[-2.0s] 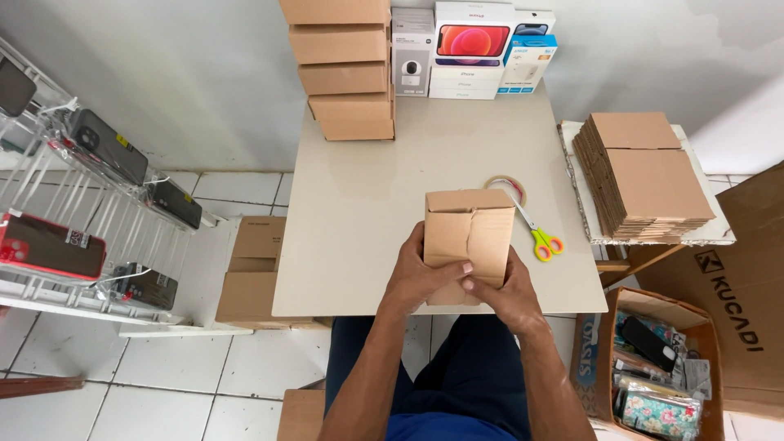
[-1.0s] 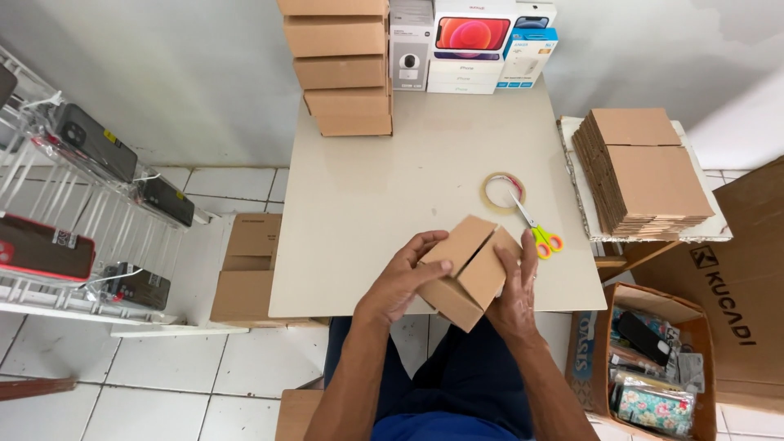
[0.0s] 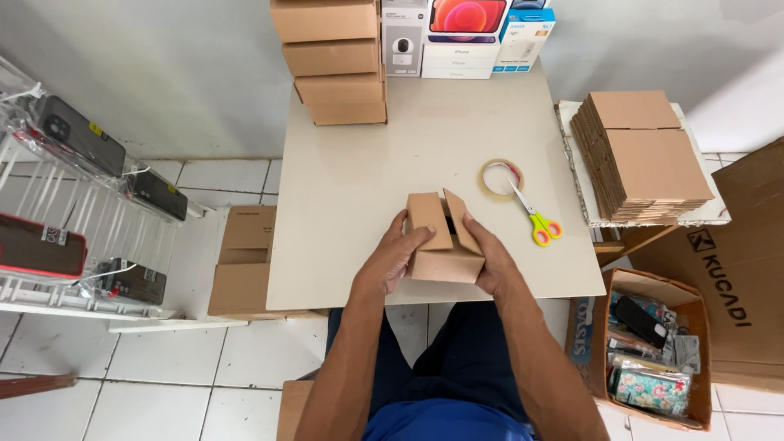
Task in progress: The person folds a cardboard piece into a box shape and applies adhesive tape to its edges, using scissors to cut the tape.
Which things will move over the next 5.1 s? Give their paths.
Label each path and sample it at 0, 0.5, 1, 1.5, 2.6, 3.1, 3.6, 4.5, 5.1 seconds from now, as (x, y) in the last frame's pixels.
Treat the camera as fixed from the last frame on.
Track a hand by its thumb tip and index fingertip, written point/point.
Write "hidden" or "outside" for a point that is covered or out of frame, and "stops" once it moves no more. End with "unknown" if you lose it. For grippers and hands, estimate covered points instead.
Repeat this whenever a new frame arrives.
small brown cardboard box: (443, 238) (440, 223) (437, 217) (435, 227) (436, 231) (438, 238) (440, 239) (447, 240) (454, 262)
left hand: (435, 232)/(404, 212) (425, 203)/(419, 205) (448, 238)/(401, 192) (442, 260)/(410, 210) (452, 255)/(411, 214) (441, 274)/(420, 212) (438, 278)/(427, 222) (441, 289)/(428, 227) (430, 287)/(435, 237)
right hand: (462, 207)/(444, 225) (456, 189)/(443, 214) (449, 218)/(462, 176) (455, 228)/(463, 193) (457, 222)/(462, 200) (444, 241)/(458, 207) (445, 249)/(454, 218) (443, 275)/(445, 216) (454, 292)/(476, 215)

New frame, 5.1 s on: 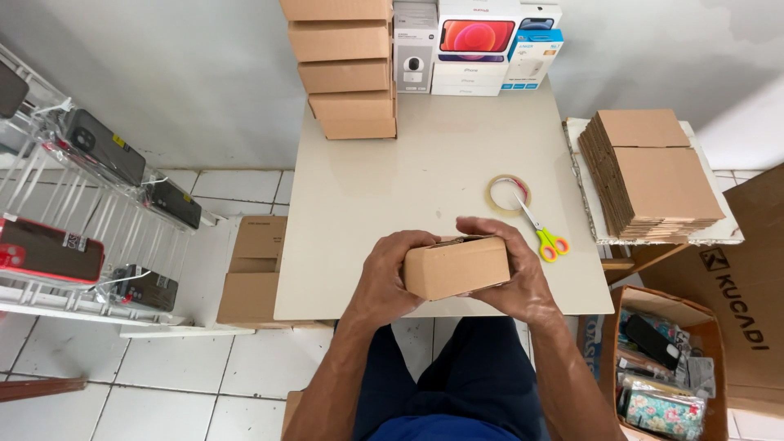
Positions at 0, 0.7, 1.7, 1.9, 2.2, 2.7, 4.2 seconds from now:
small brown cardboard box: (456, 267) (446, 249) (426, 226) (426, 224) (426, 226) (419, 224) (430, 221)
left hand: (432, 290)/(437, 242) (450, 277)/(432, 224) (429, 225)/(419, 203) (429, 224)/(419, 201) (430, 225)/(419, 204) (431, 217)/(409, 193) (432, 242)/(404, 213)
right hand: (455, 296)/(477, 222) (448, 245)/(474, 190) (440, 226)/(441, 204) (438, 228)/(436, 201) (437, 218)/(430, 198) (442, 243)/(453, 217) (455, 260)/(444, 195)

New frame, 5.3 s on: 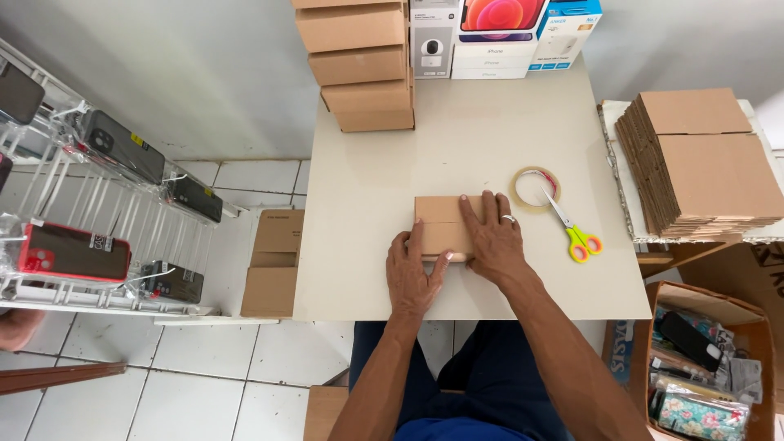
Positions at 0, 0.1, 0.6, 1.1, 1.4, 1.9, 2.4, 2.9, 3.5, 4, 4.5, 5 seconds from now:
small brown cardboard box: (448, 228) (448, 228) (454, 233) (460, 245) (465, 248) (454, 255) (456, 258) (448, 254) (443, 245) (440, 245) (446, 243) (447, 244)
scissors with yellow and orange handles: (572, 230) (572, 230) (572, 230) (572, 230) (572, 230) (572, 230) (572, 230) (572, 230) (572, 230) (572, 230) (572, 230) (603, 237)
left hand: (450, 251)/(418, 220) (450, 252)/(418, 219) (441, 250)/(417, 221) (449, 237)/(423, 222) (449, 237)/(437, 211) (487, 265)/(470, 235) (483, 295)/(483, 252) (480, 291)/(474, 259) (477, 277)/(470, 243) (463, 275)/(464, 240) stops
right hand: (472, 267)/(462, 200) (472, 267)/(463, 201) (465, 276)/(470, 219) (492, 254)/(481, 237) (495, 260)/(509, 224) (492, 239)/(496, 215) (489, 237)/(494, 232) (490, 249)/(487, 239) (477, 274)/(478, 246) (477, 258)/(474, 248) (552, 229)/(573, 206) (595, 240)/(606, 232)

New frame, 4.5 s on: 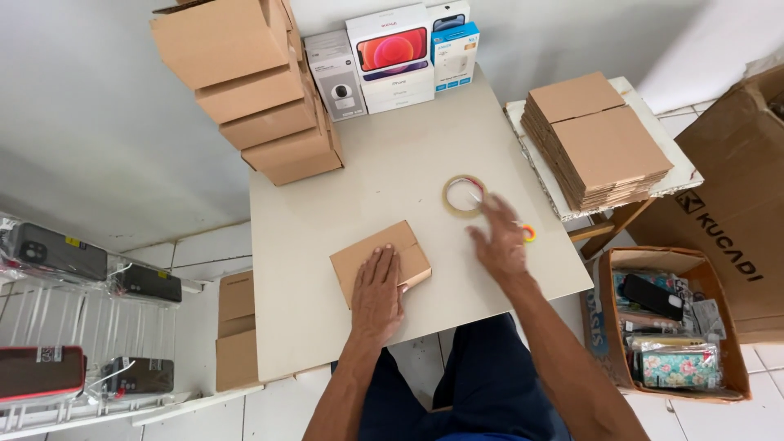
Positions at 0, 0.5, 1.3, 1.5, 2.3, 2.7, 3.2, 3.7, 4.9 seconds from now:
left hand: (403, 287)/(397, 255) (404, 287)/(396, 256) (407, 289)/(400, 259) (406, 291)/(397, 262) (390, 278)/(383, 254) (389, 276)/(384, 258) (403, 290)/(387, 263) stops
right hand: (471, 228)/(481, 202) (521, 227)/(528, 217) (408, 250)/(408, 247) (408, 246)/(407, 242) (411, 249)/(407, 237) (410, 258)/(409, 254) (403, 283)/(407, 258) (411, 288)/(408, 262) (399, 290)/(412, 248)

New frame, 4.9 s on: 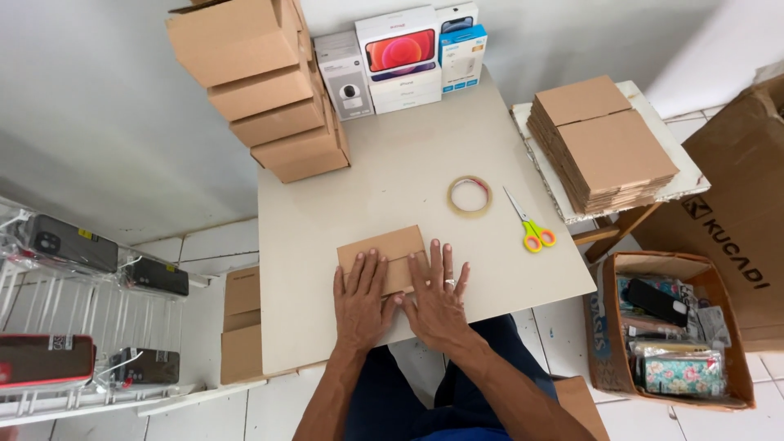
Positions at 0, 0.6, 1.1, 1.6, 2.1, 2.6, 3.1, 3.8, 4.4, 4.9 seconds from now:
small brown cardboard box: (382, 263) (385, 269) (382, 268) (379, 268) (381, 265) (382, 268) (382, 264) (376, 255) (367, 259) (371, 261)
roll of clear adhesive tape: (469, 196) (469, 196) (469, 196) (469, 196) (469, 196) (465, 204) (463, 226) (470, 255) (446, 274) (428, 286)
left hand: (402, 295)/(386, 261) (396, 297)/(381, 269) (401, 296)/(379, 265) (398, 298)/(377, 265) (397, 295)/(378, 261) (397, 296)/(378, 263) (396, 296)/(377, 259) (395, 291)/(372, 253) (397, 292)/(388, 262) (423, 308)/(413, 281)
right hand: (396, 299)/(411, 257) (388, 302)/(361, 272) unknown

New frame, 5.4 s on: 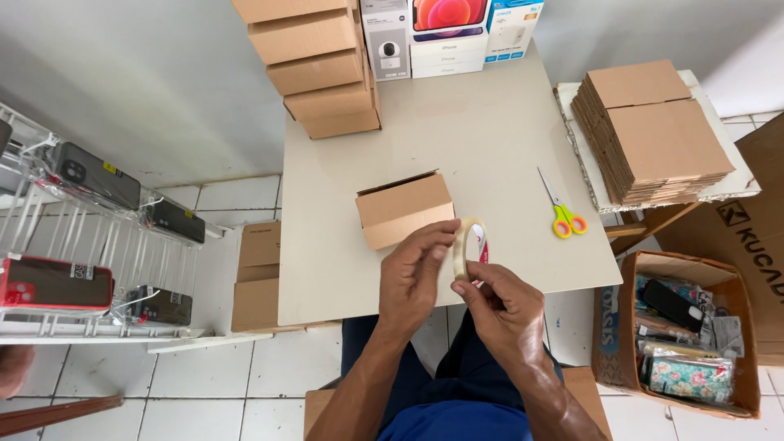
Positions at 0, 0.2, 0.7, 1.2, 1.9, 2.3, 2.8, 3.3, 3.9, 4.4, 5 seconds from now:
small brown cardboard box: (405, 209) (405, 209) (405, 209) (405, 209) (405, 209) (405, 209) (405, 209) (405, 209) (404, 228) (421, 239) (427, 249)
roll of clear adhesive tape: (470, 249) (472, 248) (463, 244) (456, 246) (461, 252) (447, 289) (432, 329) (419, 364) (458, 321) (452, 317) (465, 301)
left hand: (441, 245)/(455, 238) (461, 259)/(462, 237) (450, 258)/(458, 252) (448, 248)/(450, 252) (454, 254)/(460, 255) (455, 257)/(461, 255) (475, 256)/(475, 253) (464, 245)/(466, 244) (398, 227)/(389, 204) (420, 249)/(411, 233) (437, 253)/(421, 208)
right hand: (456, 285)/(461, 267) (457, 281)/(459, 264) (454, 284)/(458, 264) (453, 269)/(461, 252) (461, 269)/(467, 236) (453, 267)/(448, 239) (479, 257)/(465, 247) (446, 301)/(448, 307) (485, 278)/(480, 277) (465, 272)/(463, 270) (470, 254)/(468, 252)

